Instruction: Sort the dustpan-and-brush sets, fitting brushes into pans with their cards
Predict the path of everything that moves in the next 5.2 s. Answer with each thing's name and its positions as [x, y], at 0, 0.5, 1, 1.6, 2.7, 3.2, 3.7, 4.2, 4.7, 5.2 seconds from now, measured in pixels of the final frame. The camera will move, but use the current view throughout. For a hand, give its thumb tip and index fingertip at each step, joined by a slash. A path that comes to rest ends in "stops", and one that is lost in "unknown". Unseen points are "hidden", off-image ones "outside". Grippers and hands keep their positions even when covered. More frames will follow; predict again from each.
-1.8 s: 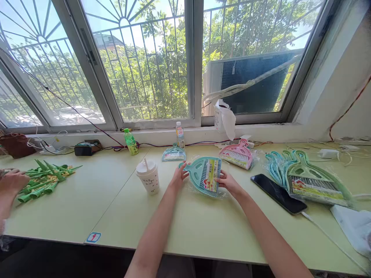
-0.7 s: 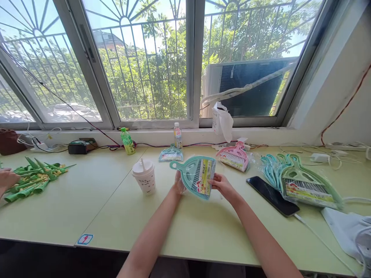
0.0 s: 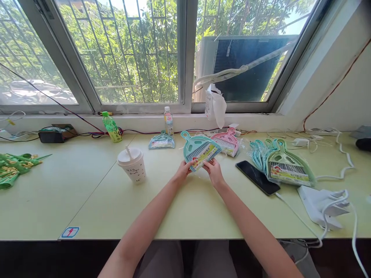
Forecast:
wrapped teal dustpan-and-brush set: [201, 151] [201, 151] [200, 152] [199, 151] [197, 159] [195, 159] [197, 158] [201, 156] [199, 155] [201, 159]
left hand: [196, 160]/[196, 159] [197, 163]/[196, 160] [196, 163]/[194, 159] [196, 163]/[192, 156] [189, 163]/[193, 163] unknown
right hand: [203, 160]/[205, 156] [203, 161]/[205, 154] [200, 163]/[204, 156] [201, 162]/[203, 160] [215, 158]/[212, 159] [211, 158]/[210, 158] [209, 161]/[209, 156] [213, 160]/[215, 157] [208, 161]/[213, 157] unknown

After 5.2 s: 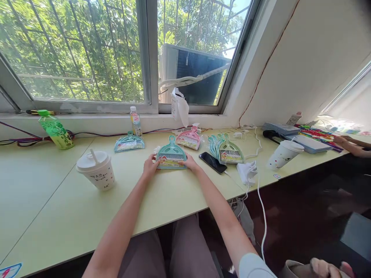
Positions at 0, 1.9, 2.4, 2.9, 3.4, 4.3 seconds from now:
wrapped teal dustpan-and-brush set: [171, 156] [234, 157] stops
teal dustpan: [129, 143] [129, 143] [129, 142] [147, 159] [159, 159] [156, 150]
small teal brush: [129, 142] [129, 142] [129, 141] [148, 158] [159, 158] [157, 150]
colourful label card: [129, 146] [129, 146] [128, 145] [149, 165] [160, 164] [162, 153]
clear plastic bag: [129, 144] [129, 144] [129, 143] [147, 160] [159, 160] [155, 151]
left hand: [161, 160]/[158, 154] [163, 159]/[165, 160] [127, 160]/[130, 158] [132, 162]/[127, 158] [150, 160]/[148, 158] [153, 160]/[151, 152]

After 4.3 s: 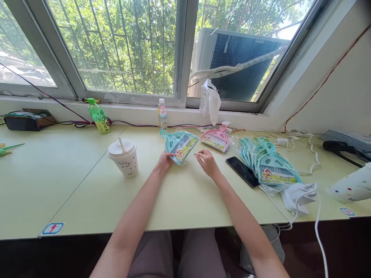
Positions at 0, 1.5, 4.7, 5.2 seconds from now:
teal dustpan: [180, 145] [192, 155] [180, 157] [180, 157]
small teal brush: [180, 144] [193, 155] [181, 157] [181, 157]
colourful label card: [185, 149] [203, 152] [207, 155] [207, 155]
clear plastic bag: [179, 145] [164, 142] [162, 138] [162, 138]
left hand: [175, 154]/[174, 145] [155, 146]/[160, 142] unknown
right hand: [196, 156]/[193, 154] [202, 154]/[204, 151] unknown

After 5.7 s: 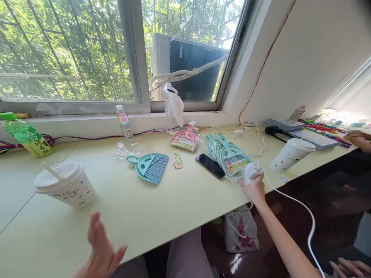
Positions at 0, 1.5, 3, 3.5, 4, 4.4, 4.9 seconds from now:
wrapped teal dustpan-and-brush set: [234, 158] [218, 133] [216, 139] stops
teal dustpan: [151, 167] [151, 167] [155, 167] [140, 173] [162, 184] [161, 184] [164, 189]
small teal brush: [152, 167] [152, 167] hidden [177, 169] [162, 180] [161, 182] [163, 188]
stack of teal and green dustpan sets: [225, 152] [208, 132] [208, 138] stops
white power strip with cable: [252, 173] [228, 144] [226, 150] stops
left hand: [128, 234]/[114, 220] [215, 150]/[220, 141] [137, 162]/[141, 161] [124, 168]/[123, 170] [152, 168]/[152, 168] [155, 172]/[157, 170] [158, 175]/[157, 176]
right hand: [237, 178]/[263, 173] [225, 149]/[239, 146] unknown

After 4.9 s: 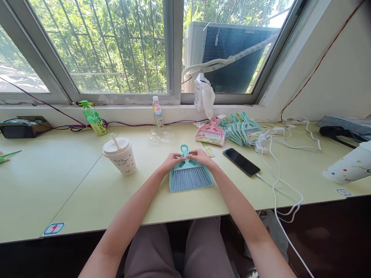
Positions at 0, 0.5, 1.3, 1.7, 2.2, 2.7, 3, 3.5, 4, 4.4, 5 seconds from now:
teal dustpan: [190, 175] [182, 161] [183, 162] [180, 155] [180, 155] [175, 148] [171, 147] [182, 149] [181, 148] [192, 141] [188, 147]
small teal brush: [189, 173] [182, 161] [184, 162] [181, 155] [181, 155] [176, 148] [173, 146] [183, 148] [182, 147] [193, 140] [188, 146]
colourful label card: [207, 150] [207, 150] [207, 150] [202, 151] [203, 158] [207, 162] [202, 158] [192, 152] [186, 150] [198, 144] [193, 147]
clear plastic bag: [159, 136] [159, 136] [159, 136] [159, 136] [159, 136] [159, 136] [159, 136] [159, 136] [159, 136] [159, 136] [158, 148]
left hand: [187, 159]/[185, 161] [174, 152]/[174, 151] [175, 152]/[175, 152] [175, 153]/[173, 152] [176, 156]/[174, 150] [172, 150]/[170, 146] [170, 149]/[166, 144] [187, 158]/[182, 147] [182, 157]/[179, 147] [166, 145]/[167, 141] [169, 152]/[169, 150]
right hand: [187, 154]/[188, 155] [220, 153]/[234, 145] [223, 151]/[236, 147] [200, 151]/[201, 145] [200, 155]/[200, 150] [203, 161]/[203, 152] [199, 155]/[201, 151] [189, 150]/[193, 150] [188, 151]/[189, 148] [199, 146]/[201, 144] [195, 149]/[197, 146]

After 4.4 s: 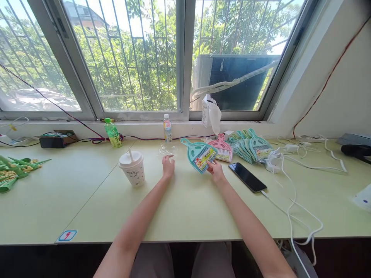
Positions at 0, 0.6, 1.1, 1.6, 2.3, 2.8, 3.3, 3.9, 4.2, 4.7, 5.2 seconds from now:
teal dustpan: [200, 155] [195, 160] [196, 165] [187, 165] [192, 157] [189, 159] [190, 157] [189, 160] [188, 164] stops
small teal brush: [201, 154] [196, 159] [196, 164] [188, 164] [192, 156] [189, 158] [190, 156] [188, 159] stops
colourful label card: [205, 158] [200, 161] [200, 164] [193, 165] [197, 161] [194, 162] [198, 160] [194, 164] stops
clear plastic bag: [168, 150] [169, 160] [160, 160] [160, 152] [170, 147] [170, 150] [167, 151] [167, 156] [167, 160] stops
left hand: [174, 157]/[176, 154] [177, 165]/[177, 163] [163, 163]/[167, 162] [171, 160]/[174, 157] [181, 161]/[185, 160] [183, 163]/[187, 162] [188, 166]/[188, 160] [185, 164]/[183, 158] [185, 167]/[186, 162] [184, 167]/[188, 162] [186, 170]/[190, 169]
right hand: [206, 161]/[208, 158] [203, 163]/[205, 160] [202, 166]/[204, 162] [194, 167]/[196, 164] [197, 164]/[201, 161] [194, 165]/[198, 162] [195, 164]/[199, 160] [193, 166]/[197, 161] stops

